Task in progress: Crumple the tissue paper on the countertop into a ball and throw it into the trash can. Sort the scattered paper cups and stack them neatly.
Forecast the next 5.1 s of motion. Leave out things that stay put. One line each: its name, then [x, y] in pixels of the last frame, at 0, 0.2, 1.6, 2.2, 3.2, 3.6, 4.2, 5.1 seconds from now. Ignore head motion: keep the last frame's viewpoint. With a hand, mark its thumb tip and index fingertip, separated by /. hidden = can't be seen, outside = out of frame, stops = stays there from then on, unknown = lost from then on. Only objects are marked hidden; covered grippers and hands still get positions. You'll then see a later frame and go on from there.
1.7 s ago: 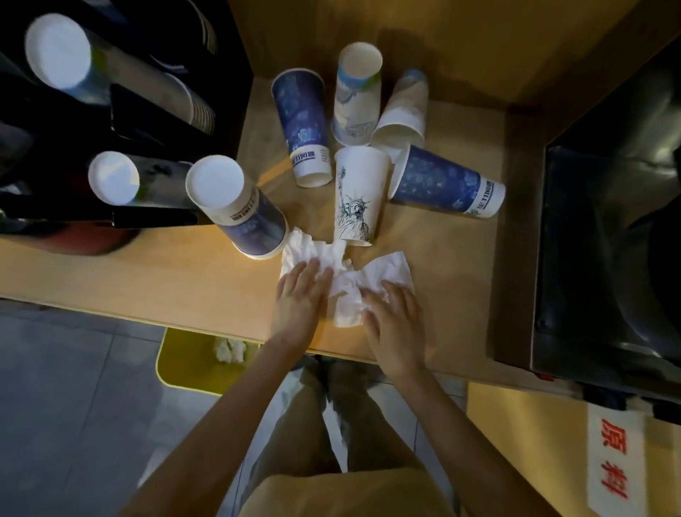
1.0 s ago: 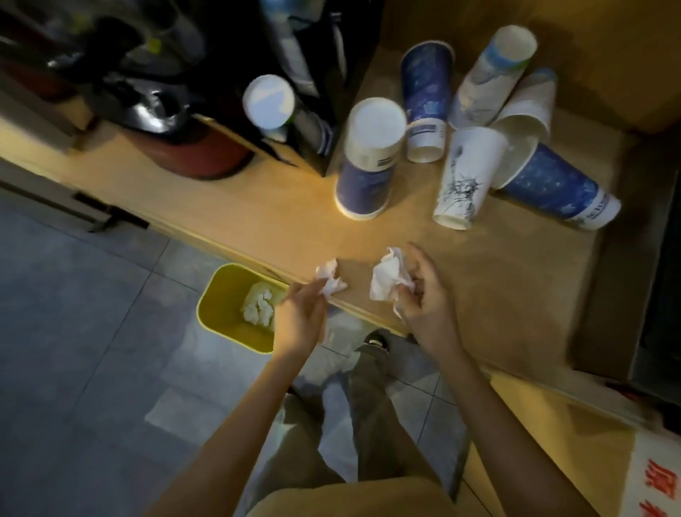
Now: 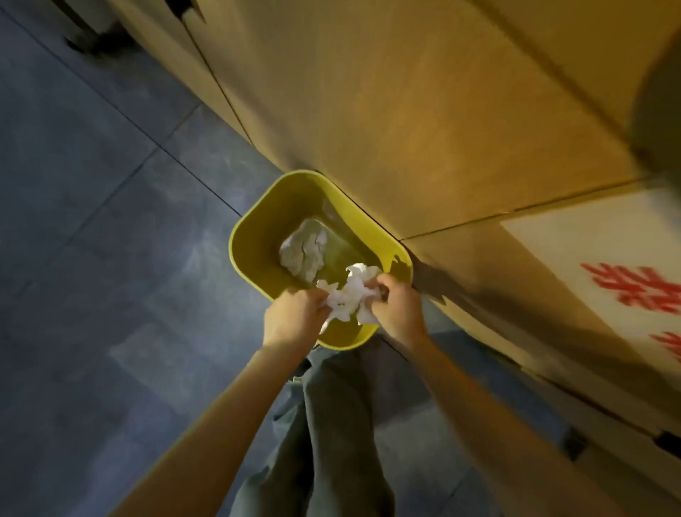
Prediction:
white tissue paper: [364, 290] [349, 287] hidden hidden hidden hidden hidden hidden
right hand: [369, 301]/[365, 291] [357, 285]/[354, 280] unknown

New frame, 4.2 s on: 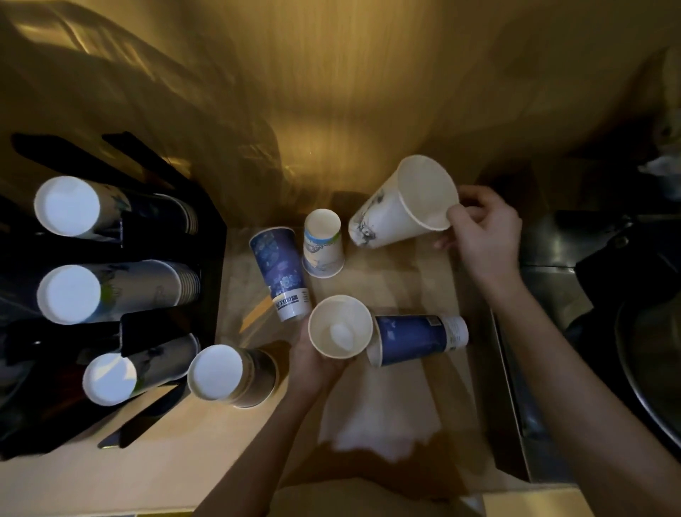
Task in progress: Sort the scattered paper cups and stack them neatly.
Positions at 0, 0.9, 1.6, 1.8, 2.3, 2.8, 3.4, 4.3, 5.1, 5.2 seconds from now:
white printed paper cup: [340, 328] [338, 361] [331, 356] [330, 346] [333, 344] [331, 347] [320, 351] [333, 357] [393, 270] [394, 270]
white printed paper cup: [402, 205] [342, 329] [336, 323] [334, 316] [337, 318] [336, 316] [323, 322] hidden hidden hidden
white printed paper cup: [322, 243] [322, 243] [322, 243] [321, 246] [331, 252] [345, 203] [340, 277] [336, 316] [390, 248] [392, 247]
left hand: [360, 349]/[326, 309] [363, 371]/[327, 317] [349, 360]/[311, 300] [347, 348]/[312, 292] [350, 350]/[316, 293] [351, 348]/[316, 295] [351, 349]/[315, 296] [353, 349]/[315, 299] [402, 278]/[368, 238] [400, 279]/[369, 238]
right hand: [449, 203]/[450, 187] [371, 336]/[369, 306] [353, 275]/[335, 237] [338, 254]/[304, 222] [325, 238]/[317, 232] [376, 216]/[378, 220] [325, 347]/[359, 294] [337, 342]/[355, 294] [403, 346]/[406, 299] [403, 346]/[406, 300]

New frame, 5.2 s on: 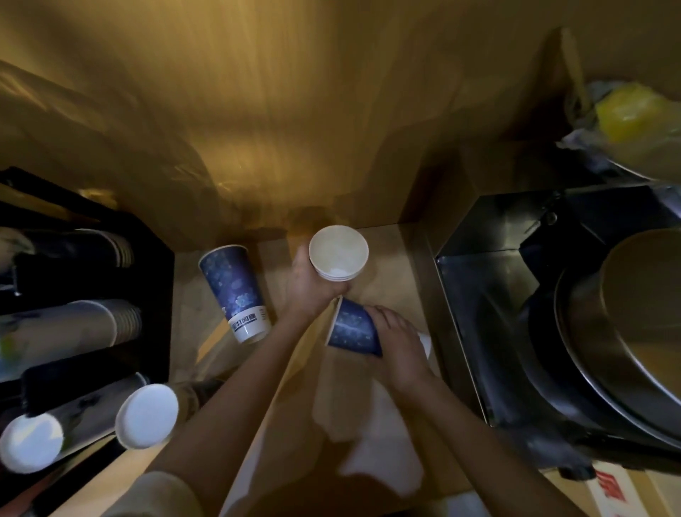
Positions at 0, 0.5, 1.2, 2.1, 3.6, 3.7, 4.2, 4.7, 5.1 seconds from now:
blue paper cup: [235, 292] [231, 280] [278, 300] [310, 351] [260, 318] [261, 319] [249, 330] [232, 345] [232, 345]
blue paper cup: [370, 332] [364, 330] [361, 340] [300, 330] [249, 293] [249, 292] [219, 322] stops
blue paper cup: [162, 413] [162, 413] [162, 413] [162, 413] [162, 413] [162, 413] [162, 413] [165, 433] [184, 400]
left hand: [352, 284]/[316, 246] [260, 290]/[224, 281] [303, 339]/[255, 307] [321, 382]/[290, 335] [290, 316]/[245, 280] [290, 317]/[245, 280] [259, 455]/[271, 444] [189, 446]/[176, 422] [171, 414]/[179, 402]
right hand: [367, 352]/[365, 304] [356, 355]/[365, 303] [348, 355]/[363, 306] [299, 331]/[386, 225] [261, 320]/[277, 253] [264, 323]/[277, 253] [205, 375]/[186, 327] [133, 461]/[122, 386] [160, 388]/[171, 318]

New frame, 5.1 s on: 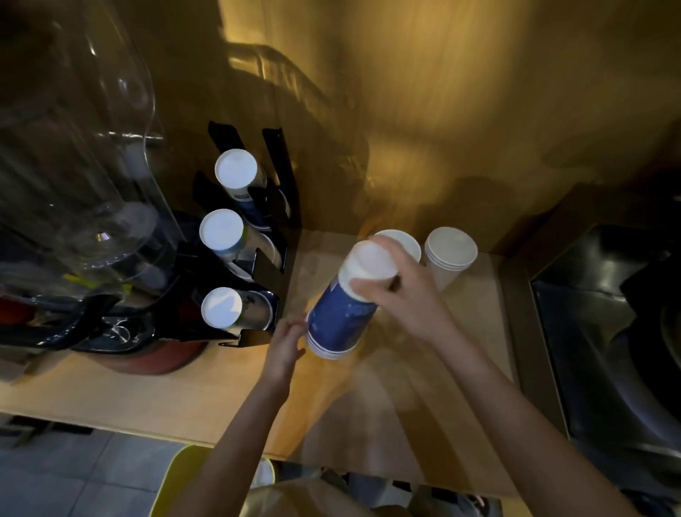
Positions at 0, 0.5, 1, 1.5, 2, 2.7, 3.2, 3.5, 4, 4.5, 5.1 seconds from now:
blue paper cup: [350, 298] [381, 306] [407, 304] [467, 190] [402, 243] [395, 252] [395, 252] [395, 252] [395, 252] hidden hidden
blue paper cup: hidden hidden [349, 309] [334, 251] [324, 248] [357, 238] [395, 249] [436, 212] [420, 213] [394, 248] [394, 237]
white printed paper cup: hidden hidden hidden hidden hidden hidden [340, 250] [344, 227] [319, 232] [336, 243] [399, 247]
left hand: [308, 325]/[313, 320] [347, 314]/[334, 279] [346, 289]/[340, 286] [295, 268]/[325, 271] [285, 268]/[311, 267] [324, 234]/[322, 237] [360, 232]/[328, 205] [298, 211]/[314, 212] [280, 239]/[304, 232] [294, 242]/[317, 236] [385, 234]/[347, 199]
right hand: [351, 278]/[364, 237] [397, 318]/[433, 241] [383, 333]/[384, 277] [429, 217]/[494, 166] [382, 263]/[431, 216] [367, 268]/[396, 190] [363, 278]/[380, 221] [409, 245]/[437, 184] [397, 233]/[439, 196] [381, 270]/[412, 230] [385, 275]/[444, 198]

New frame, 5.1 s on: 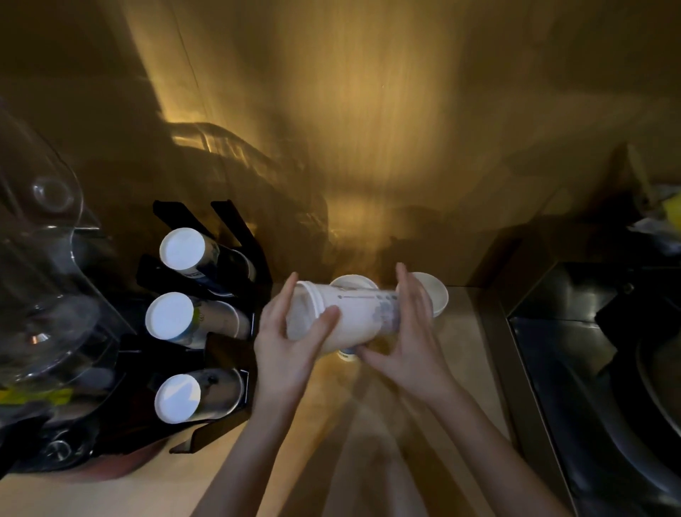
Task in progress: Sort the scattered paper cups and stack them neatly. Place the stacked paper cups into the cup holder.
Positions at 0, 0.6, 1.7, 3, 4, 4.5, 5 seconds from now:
white printed paper cup: hidden hidden hidden [279, 278] [142, 409] [183, 399] [187, 397]
white printed paper cup: [356, 317] [419, 308] hidden hidden hidden hidden hidden
white printed paper cup: [302, 314] [370, 290] [437, 294] hidden hidden hidden hidden
left hand: [337, 310]/[298, 271] [350, 259]/[337, 242] [457, 308]/[444, 272] [280, 354]/[202, 307] [129, 419]/[90, 377] [181, 414]/[154, 363] [185, 362]/[170, 347]
right hand: [348, 345]/[396, 260] [397, 343]/[424, 281] [409, 322]/[435, 288] [246, 342]/[252, 301] [189, 413]/[189, 364] [211, 397]/[210, 388] [267, 350]/[278, 348]

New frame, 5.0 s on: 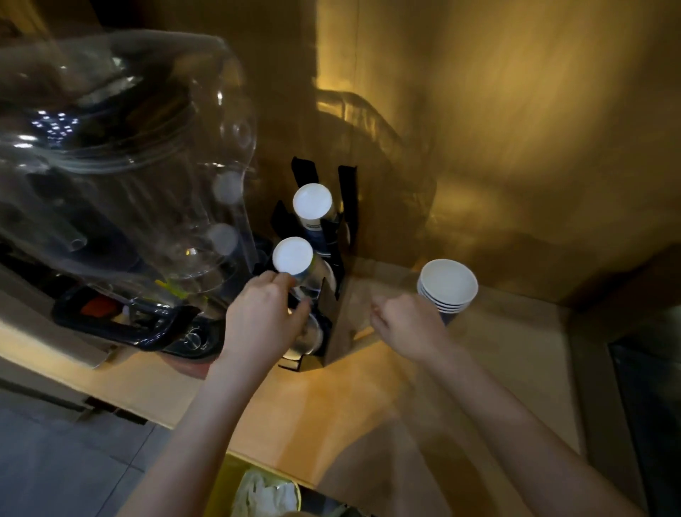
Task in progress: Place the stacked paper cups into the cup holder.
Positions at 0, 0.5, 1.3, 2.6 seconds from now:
blue paper cup: [445, 313] [440, 320] [447, 302] [311, 170]
left hand: [308, 295]/[295, 281] [456, 313]/[436, 246] [483, 307]/[448, 226] [329, 160]/[293, 100]
right hand: [369, 306]/[376, 308] [482, 331]/[498, 298] [485, 269]/[436, 271] [294, 210]/[327, 160]

